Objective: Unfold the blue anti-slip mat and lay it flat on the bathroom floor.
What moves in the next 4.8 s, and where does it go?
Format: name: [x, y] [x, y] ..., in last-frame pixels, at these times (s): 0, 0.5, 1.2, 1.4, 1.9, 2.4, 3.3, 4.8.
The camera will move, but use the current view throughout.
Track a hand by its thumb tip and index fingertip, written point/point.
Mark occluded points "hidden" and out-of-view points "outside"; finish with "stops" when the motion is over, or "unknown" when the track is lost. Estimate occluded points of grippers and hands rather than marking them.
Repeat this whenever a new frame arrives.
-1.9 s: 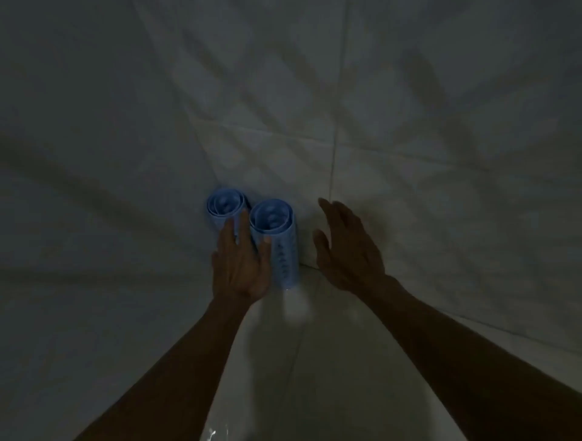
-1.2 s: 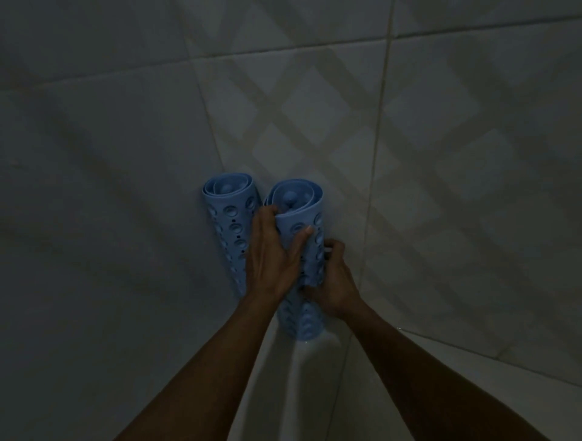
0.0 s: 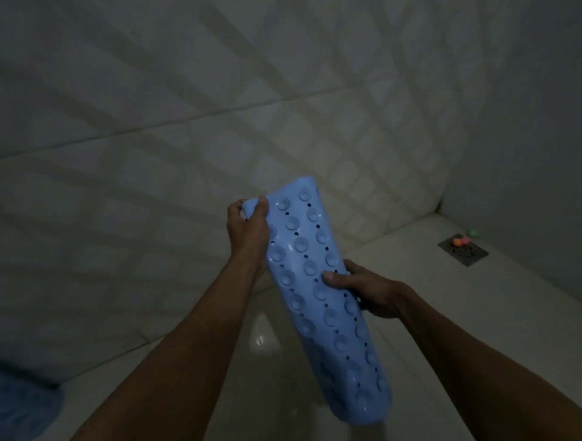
blue anti-slip mat: [318, 296] [393, 280] [432, 301] [435, 303] [417, 309] [406, 321] [393, 330] [359, 357]
left hand: [265, 199]/[255, 202] [353, 244]/[355, 252] [415, 286]/[397, 288] [421, 289]/[405, 289] [407, 298]/[395, 297] [395, 316]/[380, 314] [372, 351]/[354, 350] [301, 425]/[283, 427]
right hand: [319, 279]/[312, 270] [387, 253]/[376, 262] [418, 272]/[407, 278] [421, 273]/[410, 280] [407, 284]/[407, 282] [394, 303]/[389, 285] [359, 331]/[352, 309] [285, 382]/[278, 370]

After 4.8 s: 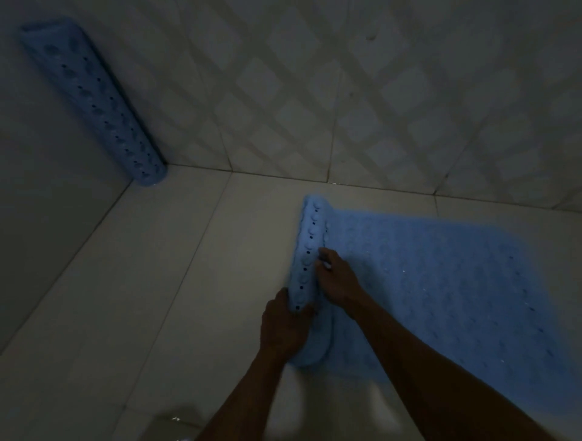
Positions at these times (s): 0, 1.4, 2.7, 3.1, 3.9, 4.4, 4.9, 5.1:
blue anti-slip mat: [414, 296] [389, 289] [381, 285] stops
left hand: [312, 301]/[296, 293] [264, 290]/[252, 257] [302, 238]/[289, 217] [301, 236]/[289, 214] [296, 291]/[282, 263] [296, 289]/[284, 261] [424, 314]/[413, 281] [449, 312]/[437, 281]
right hand: [319, 262]/[320, 250] [297, 261]/[294, 243] [318, 245]/[328, 223] [318, 242]/[327, 220] [315, 304]/[328, 273] [315, 303]/[326, 274] [470, 311]/[490, 293] [476, 311]/[495, 290]

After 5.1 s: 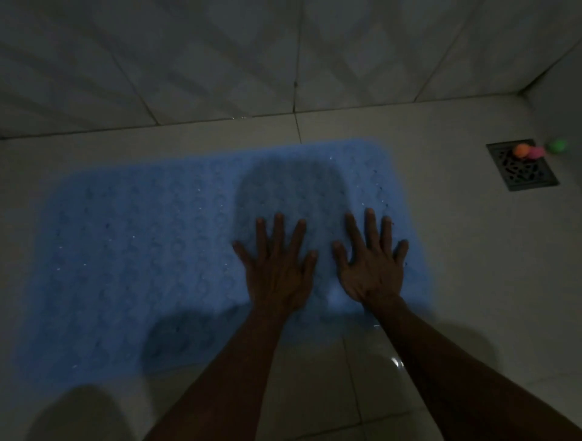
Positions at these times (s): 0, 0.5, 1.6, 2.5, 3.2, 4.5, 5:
left hand: [311, 253]/[298, 220] [315, 252]/[300, 219] [292, 185]/[280, 158] [287, 183]/[281, 161] [90, 175]/[72, 137] outside outside
right hand: [338, 242]/[356, 212] [336, 246]/[354, 214] [318, 187]/[325, 160] [318, 183]/[321, 160] [158, 172]/[178, 134] outside outside

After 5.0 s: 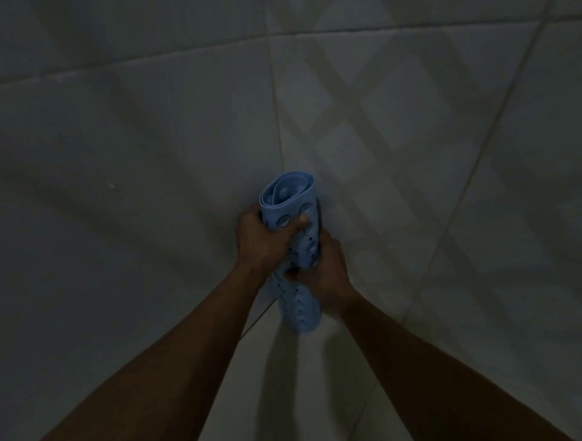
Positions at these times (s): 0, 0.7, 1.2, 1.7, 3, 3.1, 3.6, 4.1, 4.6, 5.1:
blue anti-slip mat: [296, 250] [574, 384] hidden hidden hidden hidden hidden hidden hidden hidden
left hand: [309, 218]/[291, 200] outside/[523, 143] unknown
right hand: [288, 269]/[306, 247] [481, 399]/[504, 283] unknown

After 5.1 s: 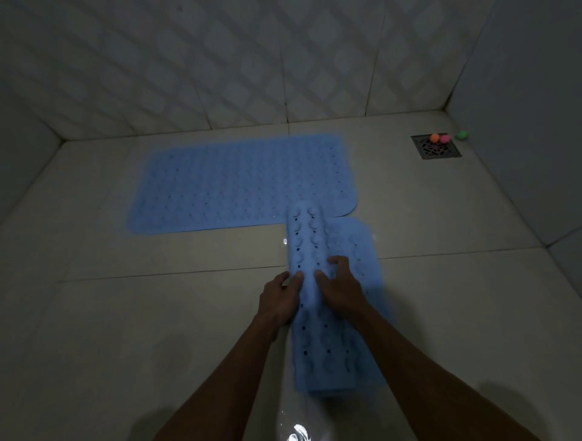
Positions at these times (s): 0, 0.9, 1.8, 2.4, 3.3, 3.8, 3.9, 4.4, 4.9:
blue anti-slip mat: [327, 298] [301, 301] [289, 300] [268, 297] [247, 294] [240, 298] stops
left hand: [301, 270]/[293, 272] [254, 283]/[258, 289] [202, 295]/[222, 312] [155, 295]/[162, 294] [132, 302]/[106, 287] [149, 288]/[138, 269] [150, 289]/[137, 269] [154, 274]/[142, 253] [156, 275]/[145, 255]
right hand: [317, 270]/[329, 261] [273, 276]/[288, 257] [233, 272]/[248, 252] [188, 265]/[200, 248] [153, 264]/[154, 249] [169, 272]/[172, 250] [171, 274]/[174, 250] [164, 274]/[168, 246] [170, 275]/[175, 249]

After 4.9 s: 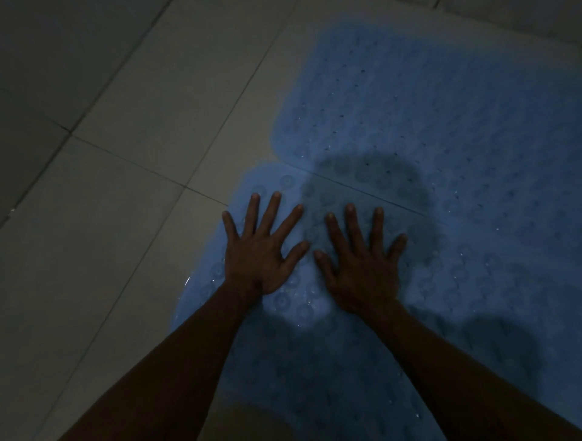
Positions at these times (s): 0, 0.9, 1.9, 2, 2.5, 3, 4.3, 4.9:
left hand: [303, 243]/[294, 205] [274, 330]/[264, 290] [410, 401]/[403, 349] [457, 417]/[452, 363] [476, 420]/[468, 367] [503, 394]/[477, 334] [513, 313]/[502, 264] [505, 335]/[487, 283]
right hand: [320, 252]/[336, 215] [298, 364]/[312, 319] [470, 431]/[505, 394] outside/[563, 420] outside/[564, 419] [557, 411]/outside [536, 326]/[579, 297] [546, 345]/[580, 320]

